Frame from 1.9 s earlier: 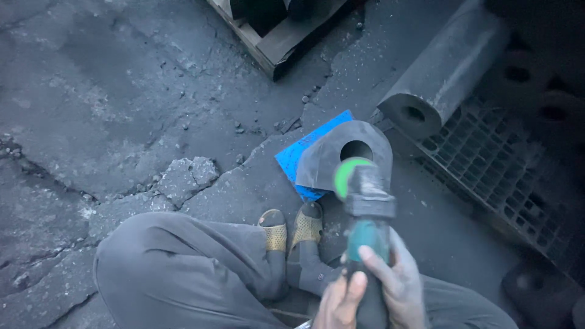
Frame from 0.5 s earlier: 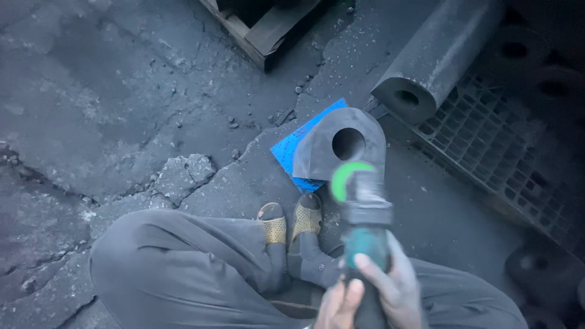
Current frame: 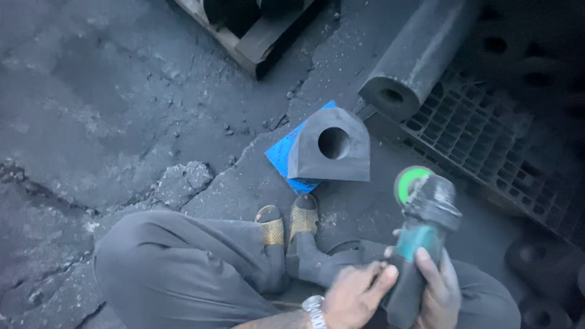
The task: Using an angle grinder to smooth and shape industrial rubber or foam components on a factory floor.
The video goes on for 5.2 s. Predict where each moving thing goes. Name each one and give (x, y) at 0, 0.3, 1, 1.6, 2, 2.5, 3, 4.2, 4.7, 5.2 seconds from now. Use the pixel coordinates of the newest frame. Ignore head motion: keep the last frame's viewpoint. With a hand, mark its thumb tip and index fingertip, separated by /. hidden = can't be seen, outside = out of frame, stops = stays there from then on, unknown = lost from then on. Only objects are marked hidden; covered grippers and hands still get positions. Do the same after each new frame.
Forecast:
teal angle grinder with green disc: (421, 239) (442, 249) (409, 243) (360, 232) (368, 230) (363, 226) (358, 217) (350, 210) (344, 208) (349, 223)
left hand: (388, 282)/(388, 262) (390, 188)/(349, 151) (340, 201)/(344, 166) (371, 292)/(365, 262) (378, 301)/(376, 268) (373, 293)/(370, 261) (366, 274)/(362, 248) (355, 264)/(354, 241) (353, 267)/(354, 245) (360, 282)/(356, 253)
right hand: (421, 252)/(411, 231) (449, 261)/(436, 236) (410, 254)/(397, 232) (358, 251)/(355, 225) (363, 248)/(362, 226) (358, 244)/(357, 222) (354, 231)/(352, 213) (346, 224)/(343, 206) (339, 221)/(339, 200) (344, 239)/(343, 217)

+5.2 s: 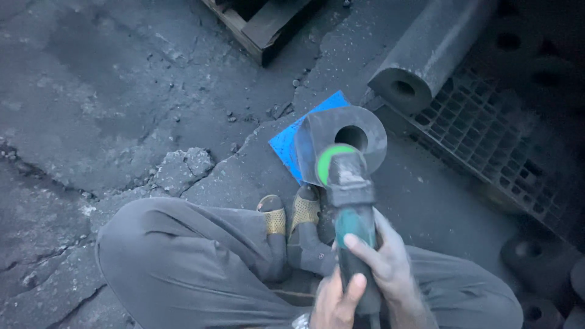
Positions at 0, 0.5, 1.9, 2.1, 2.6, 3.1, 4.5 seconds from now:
teal angle grinder with green disc: (353, 223) (357, 233) (465, 243) (456, 244) (422, 243) (409, 219) (405, 228)
left hand: (362, 283)/(358, 252) (368, 290)/(364, 261) (379, 218)/(361, 172) (361, 184)/(357, 153) (317, 186)/(341, 164) (403, 254)/(388, 261) (400, 266)/(395, 251)
right hand: (348, 239)/(347, 216) (353, 249)/(353, 223) (473, 254)/(457, 226) (468, 259)/(447, 227) (427, 248)/(409, 229) (404, 220)/(404, 211) (395, 234)/(398, 219)

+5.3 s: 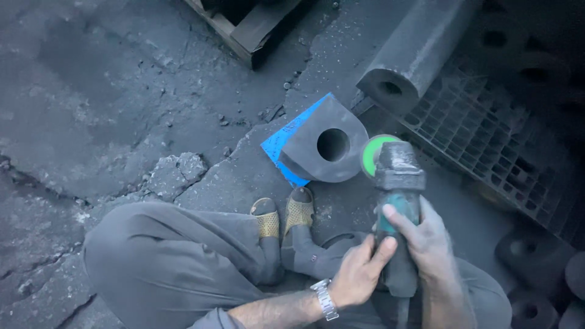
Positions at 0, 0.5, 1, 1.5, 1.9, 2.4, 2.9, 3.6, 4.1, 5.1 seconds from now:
teal angle grinder with green disc: (399, 208) (391, 207) (380, 223) (377, 224) (370, 213) (433, 236) (413, 240) (394, 223) (391, 223) (376, 224)
short D-shaped rubber block with a hole: (326, 143) (326, 143) (326, 143) (326, 143) (326, 143) (334, 141) stops
left hand: (384, 253)/(379, 246) (382, 245)/(372, 239) (371, 259)/(370, 243) (369, 260)/(365, 237) (361, 246)/(365, 235) (373, 183)/(351, 150) (321, 187)/(338, 159) (397, 276)/(380, 274) (399, 281)/(389, 265) (388, 280)/(378, 258)
right hand: (389, 209)/(392, 202) (380, 209)/(382, 201) (370, 226)/(370, 218) (369, 227)/(369, 220) (363, 213)/(364, 206) (440, 234)/(427, 221) (415, 240)/(402, 225) (386, 225)/(388, 215) (378, 226)/(383, 211) (365, 229)/(370, 214)

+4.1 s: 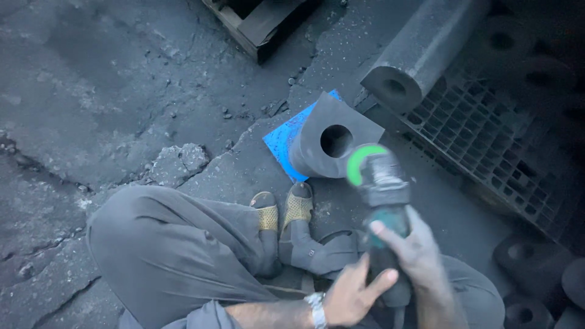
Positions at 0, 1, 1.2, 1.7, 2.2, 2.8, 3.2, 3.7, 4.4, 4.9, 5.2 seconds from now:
teal angle grinder with green disc: (388, 222) (373, 223) (365, 228) (384, 234) (378, 227) (376, 224) (347, 209) (369, 219) (435, 222) stops
left hand: (395, 279)/(385, 264) (383, 278)/(374, 257) (373, 279)/(364, 251) (388, 288)/(373, 255) (381, 281)/(366, 254) (375, 276)/(367, 249) (355, 257)/(358, 238) (379, 271)/(374, 247) (389, 192)/(376, 143) (351, 182)/(327, 137) (361, 177)/(345, 146)
right hand: (375, 225)/(380, 211) (362, 227)/(367, 213) (354, 234)/(361, 214) (375, 238)/(379, 223) (369, 231)/(372, 222) (365, 228)/(366, 219) (336, 213)/(342, 200) (359, 224)/(363, 208) (443, 215)/(429, 204) (450, 221)/(435, 210) (442, 220)/(428, 208)

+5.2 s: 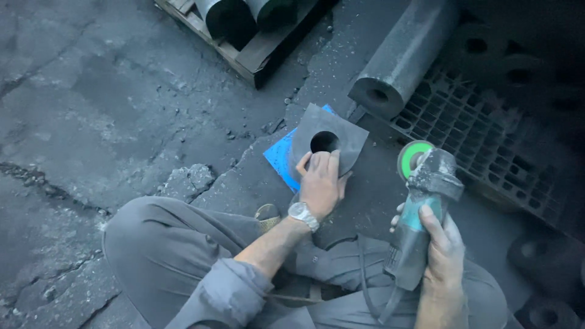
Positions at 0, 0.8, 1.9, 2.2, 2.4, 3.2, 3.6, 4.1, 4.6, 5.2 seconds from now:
teal angle grinder with green disc: (423, 214) (381, 218) (367, 219) (374, 209) (372, 207) (361, 221) (370, 231) (383, 222) (433, 239) (405, 229)
short D-shaped rubber block with a hole: (326, 143) (321, 146) (321, 146) (321, 146) (321, 146) (321, 146) (321, 146) (321, 146) (326, 149) (340, 147)
left hand: (351, 174)/(333, 147) (370, 259)/(361, 262) (365, 263)/(361, 254) (370, 247)/(364, 243) (369, 247)/(363, 245) (359, 261)/(362, 251) (364, 272)/(364, 254) (375, 257)/(372, 250) (371, 175)/(336, 152) (336, 196)/(345, 159)
right hand: (425, 208)/(414, 199) (373, 220)/(373, 213) (359, 223)/(363, 214) (366, 208)/(368, 203) (364, 209)/(368, 201) (352, 225)/(355, 217) (357, 233)/(361, 225) (378, 221)/(378, 215) (443, 238)/(425, 224) (395, 224)/(394, 216)

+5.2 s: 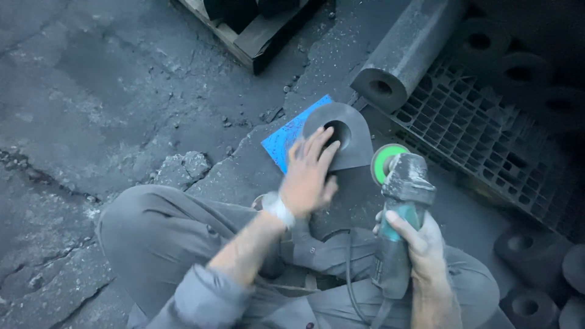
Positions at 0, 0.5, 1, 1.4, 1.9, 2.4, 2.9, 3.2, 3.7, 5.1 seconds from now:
teal angle grinder with green disc: (400, 219) (362, 210) (383, 205) (385, 203) (409, 203) (435, 228) (429, 229) (428, 230) (450, 232) (335, 205)
short D-shaped rubber block with a hole: (335, 138) (323, 139) (323, 139) (323, 139) (323, 139) (334, 140) (299, 129) (299, 129) (324, 149) (311, 133)
left hand: (332, 188)/(341, 150) (368, 261)/(362, 250) (380, 254)/(372, 244) (380, 245)/(375, 240) (379, 245)/(365, 245) (339, 181)/(336, 139) (301, 157)/(296, 130) (311, 150)/(314, 130) (381, 182)/(377, 181) (252, 143)/(250, 151)
right hand: (391, 215)/(390, 207) (345, 214)/(354, 204) (366, 203)/(372, 200) (372, 197)/(377, 194) (397, 194)/(398, 195) (437, 218)/(429, 213) (432, 217)/(423, 214) (428, 216)/(422, 215) (458, 226)/(442, 221) (321, 205)/(327, 197)

